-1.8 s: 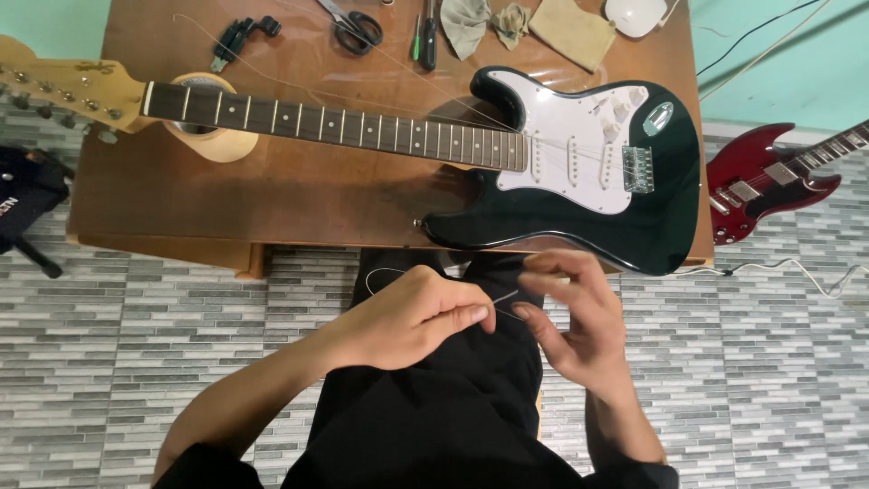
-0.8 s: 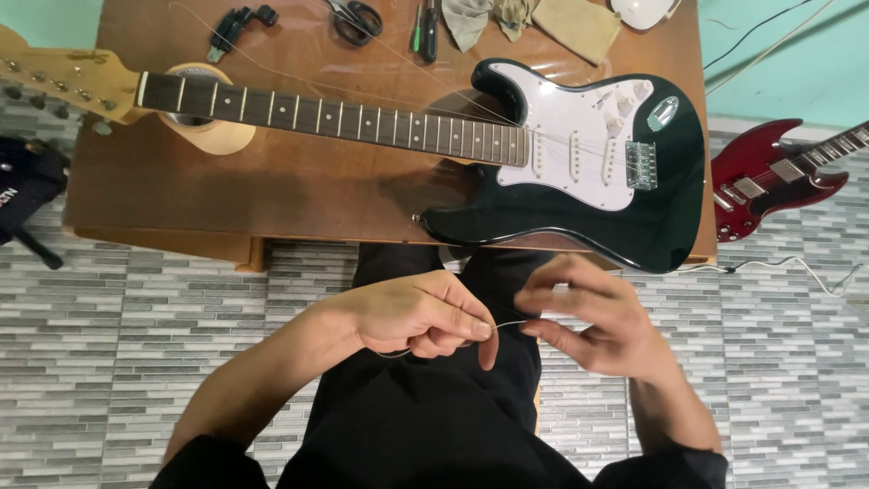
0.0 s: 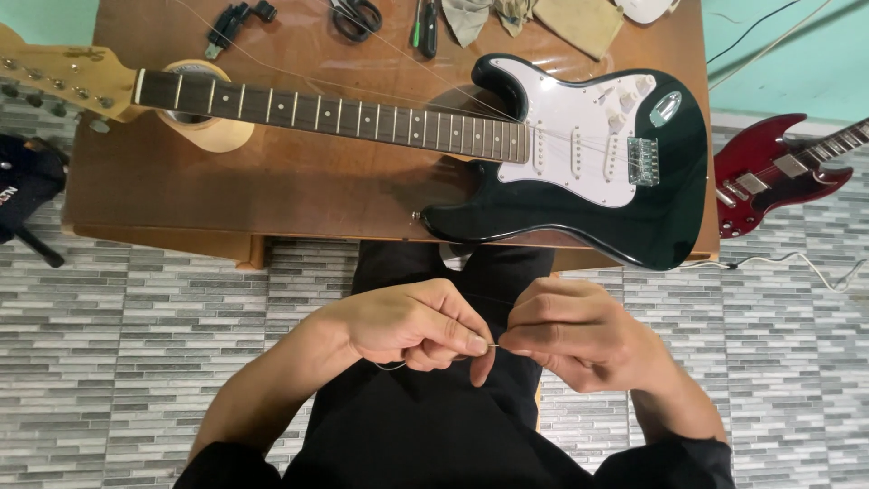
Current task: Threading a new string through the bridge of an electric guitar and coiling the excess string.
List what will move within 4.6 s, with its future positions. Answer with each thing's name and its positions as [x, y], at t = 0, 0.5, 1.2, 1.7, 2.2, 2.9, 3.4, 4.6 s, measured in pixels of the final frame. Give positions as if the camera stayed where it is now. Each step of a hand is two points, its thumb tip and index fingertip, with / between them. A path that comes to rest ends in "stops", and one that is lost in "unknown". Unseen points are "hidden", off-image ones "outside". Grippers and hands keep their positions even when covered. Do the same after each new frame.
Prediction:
silver guitar string: [493, 345] [493, 330] [346, 340] [477, 336] [431, 313] [435, 313] [443, 312] [457, 295]
left hand: [482, 341]/[487, 376] [483, 331]/[490, 365] [360, 231]/[366, 270] [370, 242]/[400, 244] [424, 264]/[421, 295] [435, 256]/[452, 256] [441, 258]/[451, 253] [445, 257]/[462, 255]
right hand: [520, 337]/[504, 349] [525, 329]/[501, 338] [373, 355]/[380, 361] [406, 293]/[389, 261] [454, 267]/[463, 242] [454, 266]/[454, 265] [462, 254]/[455, 244] [484, 241]/[482, 235]

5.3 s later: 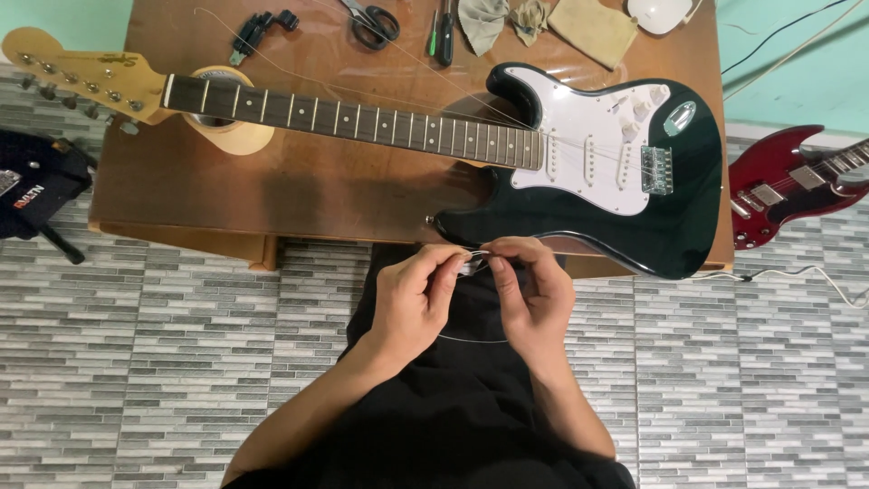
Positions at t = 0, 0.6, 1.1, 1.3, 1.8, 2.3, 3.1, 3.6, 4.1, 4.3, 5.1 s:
silver guitar string: [474, 285] [472, 287] [479, 289] [473, 289] [474, 293] [475, 288] [474, 293] [433, 226] [446, 220] [453, 232] [450, 260]
left hand: [457, 259]/[468, 257] [462, 265]/[482, 256] [463, 269]/[473, 268] [462, 259]/[467, 255] [464, 266]/[472, 270] [459, 262]/[462, 261] [457, 263]/[461, 260] [396, 207]/[407, 228] [427, 232]/[443, 233] [423, 228]/[448, 236] [429, 233]/[430, 267]
right hand: [493, 259]/[498, 251] [507, 245]/[511, 232] [493, 260]/[488, 255] [490, 269]/[488, 264] [489, 254]/[513, 258] [494, 261]/[492, 255] [495, 262]/[491, 253] [446, 310]/[433, 308] [439, 257]/[440, 221] [419, 268]/[421, 244] [463, 251]/[477, 205]

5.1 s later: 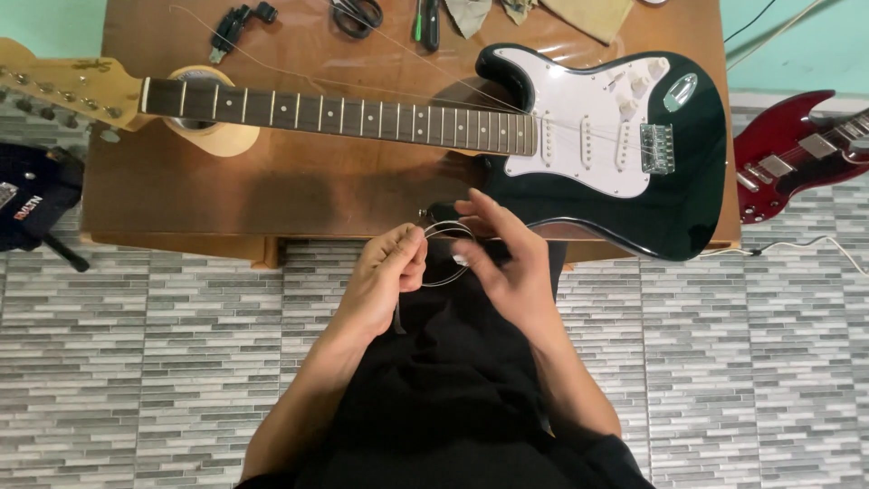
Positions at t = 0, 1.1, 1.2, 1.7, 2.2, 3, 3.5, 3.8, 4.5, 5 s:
silver guitar string: [441, 254] [405, 214] [410, 217] [437, 242] [421, 240] [421, 233] [426, 223] [430, 207] [436, 267] [446, 261]
left hand: [418, 227]/[421, 262] [360, 199]/[361, 227] [366, 201]/[365, 228] [400, 228]/[390, 260] [385, 228]/[376, 258] [389, 234]/[392, 274] [389, 232]/[397, 259] [452, 243]/[460, 218] [424, 220]/[430, 232] [427, 240]/[442, 226]
right hand: [453, 244]/[466, 196] [485, 229]/[486, 234] [490, 219]/[492, 222] [479, 218]/[472, 215] [456, 263]/[437, 258] [481, 225]/[483, 226] [458, 224]/[456, 209] [458, 244]/[451, 245] [471, 242]/[462, 243] [476, 241]/[469, 234]

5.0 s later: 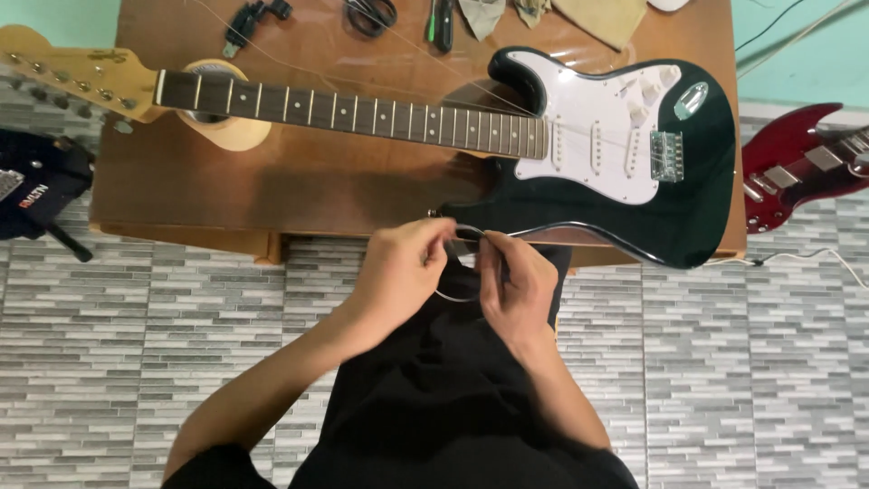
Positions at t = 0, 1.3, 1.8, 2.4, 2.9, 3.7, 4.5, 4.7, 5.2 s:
silver guitar string: [458, 262] [451, 249] [455, 230] [461, 242] [462, 238] [456, 239] [459, 246] stops
left hand: [439, 240]/[455, 227] [444, 234]/[449, 237] [427, 219]/[442, 229] [436, 232]/[456, 244] [425, 224]/[446, 235] [428, 250]/[451, 255] [443, 268]/[453, 259] [454, 268]/[462, 257] [436, 260]/[458, 263]
right hand: [487, 243]/[481, 235] [481, 241]/[477, 236] [484, 242]/[473, 235] [485, 218]/[487, 223] [502, 224]/[515, 200] [471, 238]/[471, 236] [490, 234]/[485, 229] [469, 241]/[471, 236] [483, 227]/[496, 251]

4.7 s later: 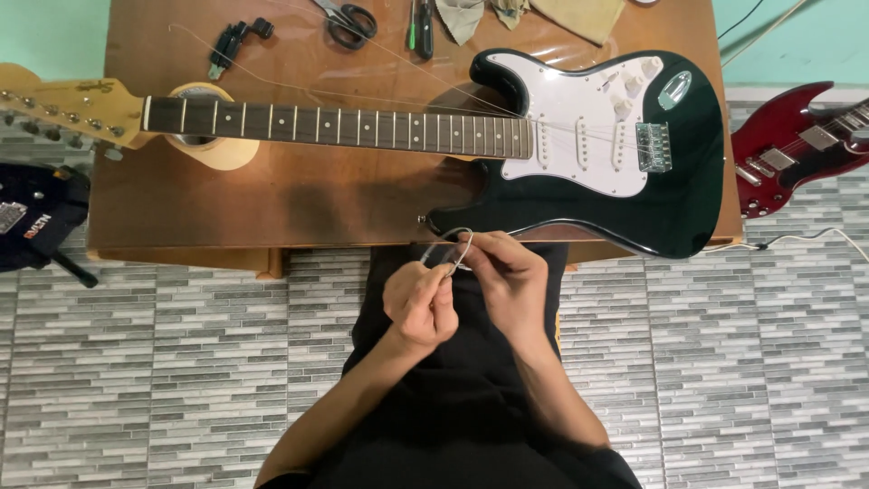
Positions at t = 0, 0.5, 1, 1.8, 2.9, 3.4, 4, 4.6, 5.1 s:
silver guitar string: [449, 250] [454, 249] [452, 274] [451, 273] [464, 243] [459, 248] [461, 262] [465, 266] [449, 313]
left hand: [443, 272]/[450, 261] [425, 265]/[448, 267] [452, 257]/[452, 246] [445, 256]/[448, 249] [457, 239]/[460, 238] [457, 246]/[459, 247] [450, 260]/[453, 263] [453, 269]/[452, 282] [443, 318]/[433, 326]
right hand: [456, 244]/[458, 239] [471, 229]/[485, 252] [465, 253]/[468, 239] [479, 263]/[480, 269] [458, 265]/[484, 240] [477, 239]/[474, 233] [482, 258]/[474, 254] [475, 271]/[478, 257] [462, 328]/[460, 329]

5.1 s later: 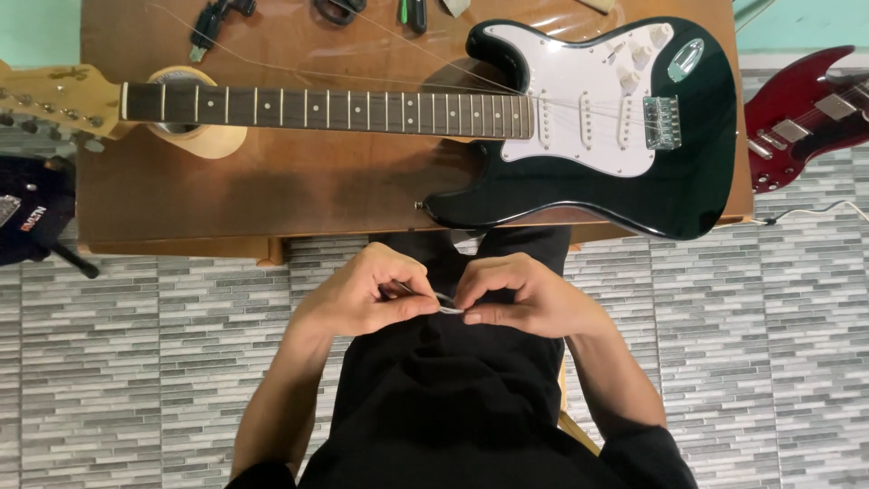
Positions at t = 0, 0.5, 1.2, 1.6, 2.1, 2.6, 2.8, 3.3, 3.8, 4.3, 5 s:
silver guitar string: [445, 302] [442, 288] [452, 267] [463, 263] [478, 255] [477, 267] [480, 269] [486, 294] [481, 355] [488, 353] [492, 313]
left hand: [439, 307]/[430, 316] [435, 277]/[430, 289] [447, 251]/[450, 249] [449, 264]/[458, 272] [468, 267]/[476, 263] [459, 271]/[469, 268] [464, 274]/[474, 269] [471, 295]/[482, 290] [470, 343]/[474, 347] [473, 337]/[476, 343] [484, 322]/[483, 325]
right hand: [460, 317]/[458, 318] [451, 306]/[446, 290] [456, 268]/[462, 266] [491, 248]/[482, 246] [498, 251]/[485, 248] [497, 264]/[489, 255] [491, 279]/[491, 259] [493, 287]/[489, 285] [498, 343]/[485, 350] [494, 342]/[496, 348] [516, 331]/[515, 318]

